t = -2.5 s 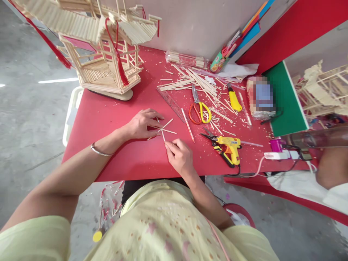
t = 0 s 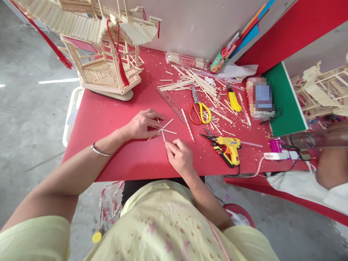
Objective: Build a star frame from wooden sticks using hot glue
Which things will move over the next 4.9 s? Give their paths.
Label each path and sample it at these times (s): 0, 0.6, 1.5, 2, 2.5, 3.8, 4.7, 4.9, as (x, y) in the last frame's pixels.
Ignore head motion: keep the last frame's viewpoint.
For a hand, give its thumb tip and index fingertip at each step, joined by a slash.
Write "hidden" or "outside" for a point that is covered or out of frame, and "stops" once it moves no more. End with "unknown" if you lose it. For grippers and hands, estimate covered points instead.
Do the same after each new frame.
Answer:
left hand: (161, 132)/(163, 129) (160, 132)/(164, 128) (161, 130)/(164, 128) (160, 126)/(164, 126) (157, 120)/(162, 120) (158, 125)/(157, 124) stops
right hand: (169, 146)/(164, 142) (168, 146)/(164, 142) (167, 146)/(165, 143) (169, 145)/(165, 140) (173, 144)/(168, 140) stops

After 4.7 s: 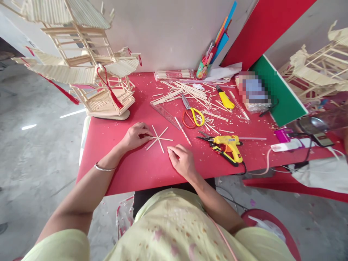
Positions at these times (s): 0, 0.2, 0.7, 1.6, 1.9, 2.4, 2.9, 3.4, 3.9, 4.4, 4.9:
right hand: (171, 150)/(166, 148) (170, 150)/(166, 149) (170, 150)/(166, 149) (170, 149)/(167, 147) (170, 139)/(168, 135) (169, 140)/(168, 136) (168, 140)/(167, 138) (168, 139)/(167, 139) (168, 139)/(168, 138) (163, 146)/(165, 141) (165, 146)/(164, 144)

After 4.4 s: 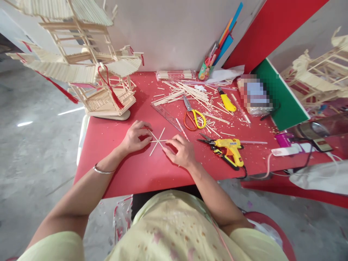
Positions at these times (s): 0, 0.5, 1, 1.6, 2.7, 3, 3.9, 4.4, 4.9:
left hand: (153, 137)/(153, 138) (152, 138)/(154, 139) (152, 141)/(152, 142) (153, 141)/(153, 142) (158, 145)/(160, 139) stops
right hand: (164, 148)/(166, 143) (166, 148)/(165, 146) (171, 142)/(168, 142) (162, 152)/(165, 147) (163, 151)/(165, 146) (164, 150)/(166, 149) (166, 149)/(170, 150) (165, 150)/(167, 152) (165, 150)/(166, 152)

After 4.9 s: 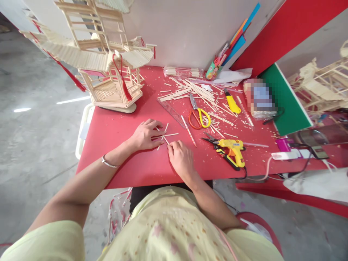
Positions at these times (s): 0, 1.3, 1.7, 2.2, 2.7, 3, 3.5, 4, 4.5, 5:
wooden stick star frame: (164, 136) (172, 136) (168, 136) (163, 137) (165, 136) (165, 136) (167, 135) (170, 135) (167, 136) (166, 136)
scissors with red and yellow handles: (197, 112) (197, 112) (197, 113) (191, 134) (185, 140) (187, 144) (191, 147) (206, 117) (198, 122) (201, 114)
left hand: (163, 141)/(166, 134) (175, 131)/(175, 132) (172, 132)/(171, 129) (166, 130)/(166, 127) (167, 131)/(170, 131) (169, 134)/(173, 135) (175, 137)/(176, 138) (175, 133)/(173, 131) (172, 131)/(168, 128) (169, 129)/(166, 130)
right hand: (170, 146)/(170, 148) (185, 132)/(183, 137) (198, 119)/(197, 110) (182, 135)/(188, 120) (178, 150)/(181, 132) (179, 153)/(182, 136) (185, 150)/(187, 144) (198, 116)/(207, 114) (190, 122)/(198, 114) (181, 133)/(179, 131)

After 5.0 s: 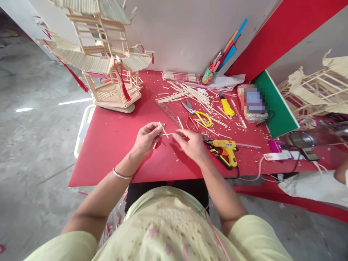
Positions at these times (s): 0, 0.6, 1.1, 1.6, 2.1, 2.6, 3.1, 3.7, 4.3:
short wooden stick: hidden (170, 140) (170, 140) (169, 141) (168, 144) (166, 149) (168, 151) stops
yellow hot glue gun: (226, 149) (226, 149) (226, 149) (226, 149) (226, 149) (227, 147) (204, 147) (195, 145) (195, 145)
left hand: (164, 127)/(161, 129) (171, 135)/(167, 135) (172, 136)/(166, 135) (159, 128)/(156, 129) (173, 143)/(171, 146) (170, 150)/(167, 148) (171, 153)/(168, 151) stops
right hand: (176, 132)/(174, 130) (170, 143)/(168, 142) (170, 143)/(168, 142) (173, 146)/(172, 145) (199, 151)/(196, 147) (228, 155)/(229, 153) (194, 151)/(203, 147) (188, 149)/(195, 147) (188, 149)/(195, 147)

